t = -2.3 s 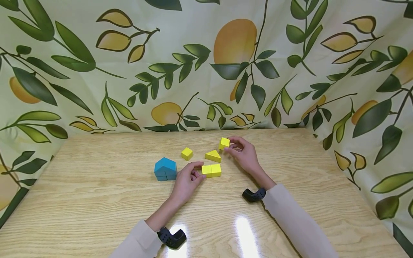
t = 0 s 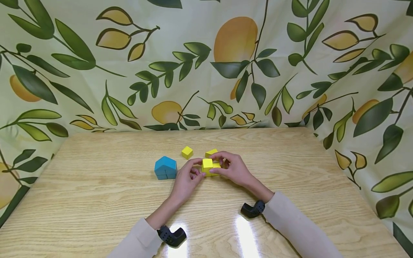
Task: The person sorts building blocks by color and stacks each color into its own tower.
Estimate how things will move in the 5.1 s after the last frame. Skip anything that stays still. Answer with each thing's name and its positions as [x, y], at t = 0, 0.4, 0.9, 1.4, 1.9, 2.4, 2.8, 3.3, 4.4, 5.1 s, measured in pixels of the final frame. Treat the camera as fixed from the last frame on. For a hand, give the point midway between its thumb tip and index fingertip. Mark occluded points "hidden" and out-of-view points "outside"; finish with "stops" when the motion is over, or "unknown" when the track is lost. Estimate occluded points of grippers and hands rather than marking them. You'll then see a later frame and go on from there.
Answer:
right hand: [212, 165] [212, 165] [212, 165] [212, 165] [212, 166] [214, 160] [210, 150] [202, 142] [188, 150] [191, 151]

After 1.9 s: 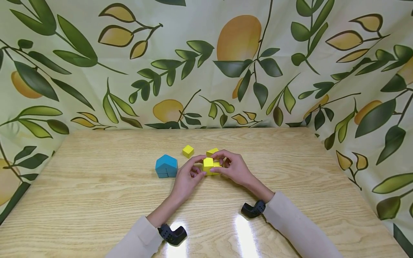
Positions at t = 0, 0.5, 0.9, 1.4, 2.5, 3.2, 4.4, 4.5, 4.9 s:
yellow cube block: [188, 150] [188, 150] [188, 150] [188, 150] [188, 150] [191, 149] [194, 142] [196, 141] [206, 138]
right hand: [213, 165] [216, 159] [212, 149] [203, 141] [190, 149] [192, 150] [196, 142] [197, 140] [208, 139]

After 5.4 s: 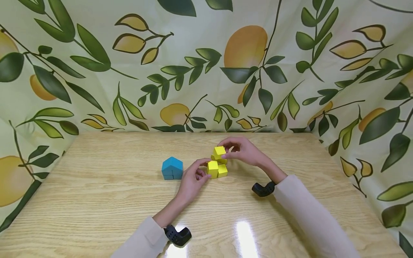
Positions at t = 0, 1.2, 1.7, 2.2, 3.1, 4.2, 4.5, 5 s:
yellow cube block: [219, 152] [224, 166] stops
right hand: [222, 153] [226, 169] [225, 169] [224, 170] [224, 169] [228, 151] [222, 152] [223, 152]

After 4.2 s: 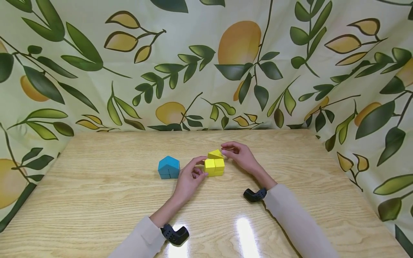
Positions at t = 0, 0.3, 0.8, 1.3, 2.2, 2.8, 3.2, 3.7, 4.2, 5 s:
yellow triangular block: [215, 154] [215, 154] [216, 153] [220, 151] [223, 149] [223, 149] [224, 148] [223, 145] [219, 150] [214, 159]
right hand: [224, 149] [219, 151] [219, 150] [224, 147] [226, 148] [226, 149] [227, 148] [227, 145] [223, 150] [218, 160]

